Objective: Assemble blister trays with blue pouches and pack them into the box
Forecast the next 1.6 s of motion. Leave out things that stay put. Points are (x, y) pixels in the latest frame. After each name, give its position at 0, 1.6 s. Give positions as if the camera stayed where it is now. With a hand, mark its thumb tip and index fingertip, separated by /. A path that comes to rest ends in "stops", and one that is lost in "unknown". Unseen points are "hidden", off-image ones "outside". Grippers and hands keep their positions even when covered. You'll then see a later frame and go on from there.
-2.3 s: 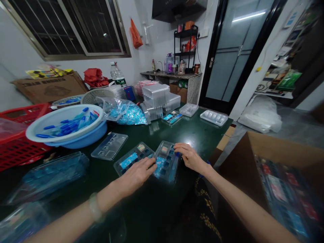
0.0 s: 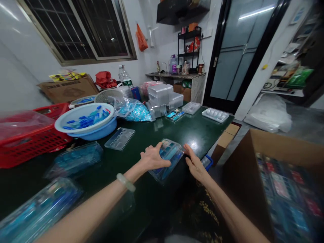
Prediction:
clear blister tray with blue pouch: (168, 167) outside
clear blister tray with blue pouch: (167, 158) outside
left hand: (170, 163)/(162, 142) outside/(94, 219)
right hand: (186, 157)/(185, 144) (113, 195)/(114, 202)

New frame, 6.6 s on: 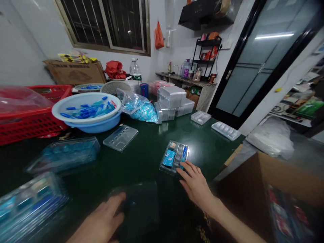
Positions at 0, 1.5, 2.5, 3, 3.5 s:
clear blister tray with blue pouch: (175, 157) (186, 173) (175, 164) (174, 164) (152, 189)
clear plastic blister lid: (135, 209) (165, 188) (176, 161) (174, 162) (151, 186)
left hand: (115, 236)/(127, 216) (153, 181)/(138, 158) unknown
right hand: (186, 178)/(178, 169) (194, 219)/(186, 224) (183, 149)/(180, 145) (182, 152)/(179, 151) (174, 170)/(173, 160)

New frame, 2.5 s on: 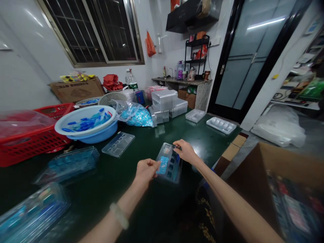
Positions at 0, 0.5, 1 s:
clear blister tray with blue pouch: (170, 164) (168, 164) (144, 189)
clear plastic blister lid: (170, 161) (168, 162) (143, 187)
right hand: (175, 149)/(173, 145) (176, 152)/(173, 152) (164, 170)/(166, 161)

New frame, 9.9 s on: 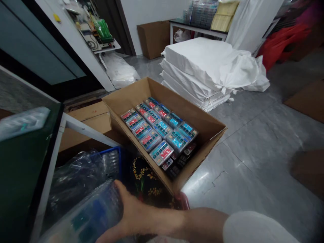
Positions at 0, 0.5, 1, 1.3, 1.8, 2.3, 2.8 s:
stack of filled blue blister trays: hidden (158, 168) (179, 144) (175, 145) (172, 150) (168, 144) (174, 149)

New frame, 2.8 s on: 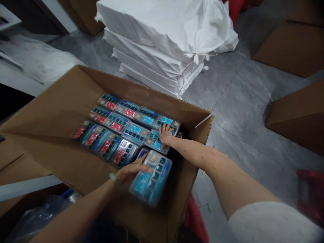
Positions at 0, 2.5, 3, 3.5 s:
right hand: (162, 146)/(159, 127) (163, 153)/(158, 131) stops

